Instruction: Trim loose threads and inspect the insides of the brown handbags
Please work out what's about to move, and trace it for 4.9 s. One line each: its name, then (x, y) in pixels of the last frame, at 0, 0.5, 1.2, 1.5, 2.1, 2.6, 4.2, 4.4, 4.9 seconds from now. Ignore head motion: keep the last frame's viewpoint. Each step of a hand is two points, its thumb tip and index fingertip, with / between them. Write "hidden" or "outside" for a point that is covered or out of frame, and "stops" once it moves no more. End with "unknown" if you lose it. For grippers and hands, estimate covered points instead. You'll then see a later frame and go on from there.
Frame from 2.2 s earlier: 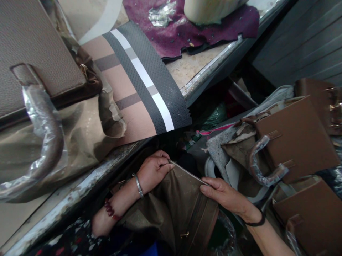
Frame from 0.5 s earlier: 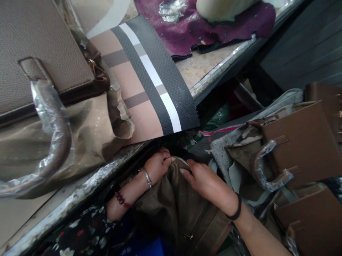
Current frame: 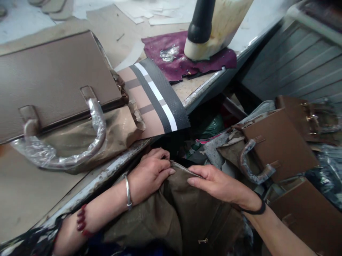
brown handbag with olive lining: (174, 217) (164, 236) (171, 221) (171, 215) (172, 214) (174, 228) (173, 252) outside outside
left hand: (171, 172)/(167, 179) (162, 185)/(152, 192) (168, 167)/(161, 175) (168, 164)/(162, 172) (169, 164)/(163, 172) outside/(156, 199) outside outside/(146, 252) (144, 254)/(150, 221)
right hand: (185, 184)/(183, 188) (176, 196)/(173, 194) (179, 180)/(170, 174) (178, 174)/(175, 176) (173, 170)/(179, 178) (180, 175)/(187, 187) (208, 190)/(205, 190) (206, 201)/(202, 188) (153, 237)/(158, 225)

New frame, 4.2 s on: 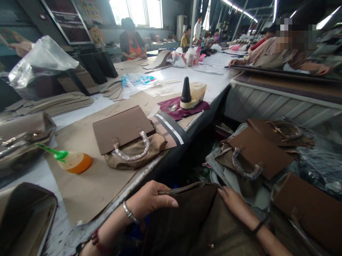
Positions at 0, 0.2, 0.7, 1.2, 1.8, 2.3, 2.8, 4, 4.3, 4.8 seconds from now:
brown handbag with olive lining: (195, 224) (194, 218) (192, 212) (185, 207) (178, 206) (176, 203) (175, 200) (175, 200) (172, 201) (170, 200)
left hand: (176, 202)/(173, 204) (180, 200)/(177, 202) (177, 194)/(176, 190) (173, 190)/(172, 192) (168, 187)/(169, 189) (163, 184)/(162, 188) (163, 186)/(161, 187) (163, 188)/(162, 189) (170, 188)/(174, 187) (174, 183)/(174, 187)
right hand: (214, 189)/(213, 192) (209, 185)/(205, 176) (180, 193)/(181, 192) (177, 183)/(179, 190) (173, 182)/(176, 190) (177, 181)/(180, 185) (176, 177)/(179, 180) (174, 175)/(172, 176) (171, 176)/(171, 178) (179, 178)/(179, 179)

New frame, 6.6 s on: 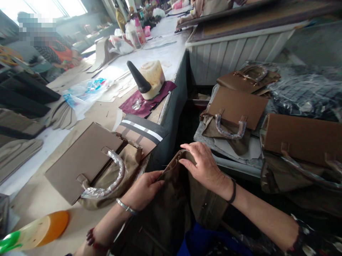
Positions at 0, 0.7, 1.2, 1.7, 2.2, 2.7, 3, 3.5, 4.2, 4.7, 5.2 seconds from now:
brown handbag with olive lining: (171, 210) (169, 216) (162, 208) (155, 221) (156, 217) (159, 221) (162, 224) (172, 225) (166, 230) (160, 221) (161, 210)
left hand: (166, 186)/(172, 179) (144, 194)/(152, 185) (146, 193)/(154, 183) (148, 196)/(156, 184) (154, 197)/(160, 182) (158, 197)/(164, 177) (158, 201)/(165, 180) (160, 188)/(167, 183) (139, 198)/(148, 189) (133, 195)/(144, 189) (134, 196)/(144, 193)
right hand: (178, 164)/(178, 151) (186, 176)/(178, 174) (167, 170)/(158, 158) (154, 177)/(154, 176) (157, 175)/(159, 175) (159, 173)/(160, 173) (160, 175)/(158, 175) (167, 182)/(162, 171) (181, 191)/(169, 188) (169, 190)/(167, 190) (167, 179)/(159, 175)

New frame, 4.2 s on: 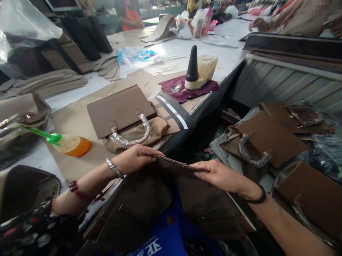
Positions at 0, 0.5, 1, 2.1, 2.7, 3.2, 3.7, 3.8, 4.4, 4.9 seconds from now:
brown handbag with olive lining: (168, 199) (164, 190) (167, 183) (167, 190) (164, 188) (164, 188) (168, 187) (168, 187) (174, 189) (179, 184)
left hand: (157, 163)/(164, 162) (151, 159)/(158, 160) (151, 160)/(158, 163) (152, 160)/(159, 161) (158, 161)/(167, 161) (161, 161)/(169, 160) (164, 159)/(168, 160) (164, 159)/(165, 158) (166, 156)/(169, 159) (170, 154)/(171, 157)
right hand: (192, 179)/(181, 171) (182, 172)/(177, 172) (181, 163)/(174, 157) (173, 163)/(170, 162) (168, 160)/(166, 160) (167, 160)/(167, 161) (167, 158)/(175, 164) (167, 157)/(175, 164) (172, 158)/(171, 160) (179, 156)/(177, 158)

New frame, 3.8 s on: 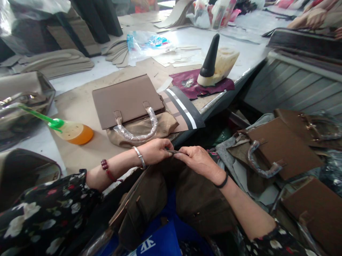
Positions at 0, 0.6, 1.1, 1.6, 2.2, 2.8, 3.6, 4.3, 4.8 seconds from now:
brown handbag with olive lining: (171, 188) (177, 191) (183, 186) (184, 187) (186, 191) (184, 194) (179, 191) (217, 215) (207, 202)
left hand: (170, 159)/(171, 158) (171, 156)/(174, 158) (176, 154)/(176, 157) (180, 155)/(179, 157) (183, 159)/(183, 160) (179, 161)/(181, 162) (174, 160)/(176, 161) (205, 179)/(205, 183) (205, 170)/(197, 152)
right hand: (173, 158)/(181, 165) (178, 159)/(176, 160) (185, 157)/(183, 159) (192, 160)/(188, 160) (197, 162)/(190, 160) (200, 168)/(201, 172) (190, 161)/(187, 160) (213, 171)/(207, 171) unknown

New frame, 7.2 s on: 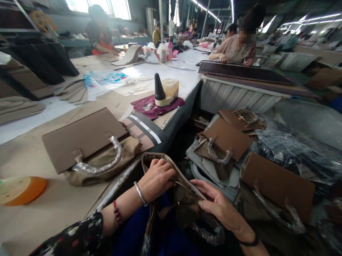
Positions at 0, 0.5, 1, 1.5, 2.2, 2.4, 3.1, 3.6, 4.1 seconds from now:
brown handbag with olive lining: (179, 203) (182, 193) (182, 189) (182, 190) (167, 215) (166, 216) (165, 211) (167, 214) (167, 214)
left hand: (172, 186)/(173, 181) (176, 172)/(174, 173) (177, 168)/(174, 171) (176, 171)/(171, 171) (168, 181)/(160, 186) (166, 181)/(159, 187) stops
right hand: (197, 205)/(187, 184) (197, 195)/(187, 180) (188, 182)/(185, 187) (189, 177)/(184, 176) (193, 190)/(188, 194) (192, 191)/(184, 187) (186, 190)/(182, 194) (186, 190)/(184, 196) (187, 191)/(184, 196)

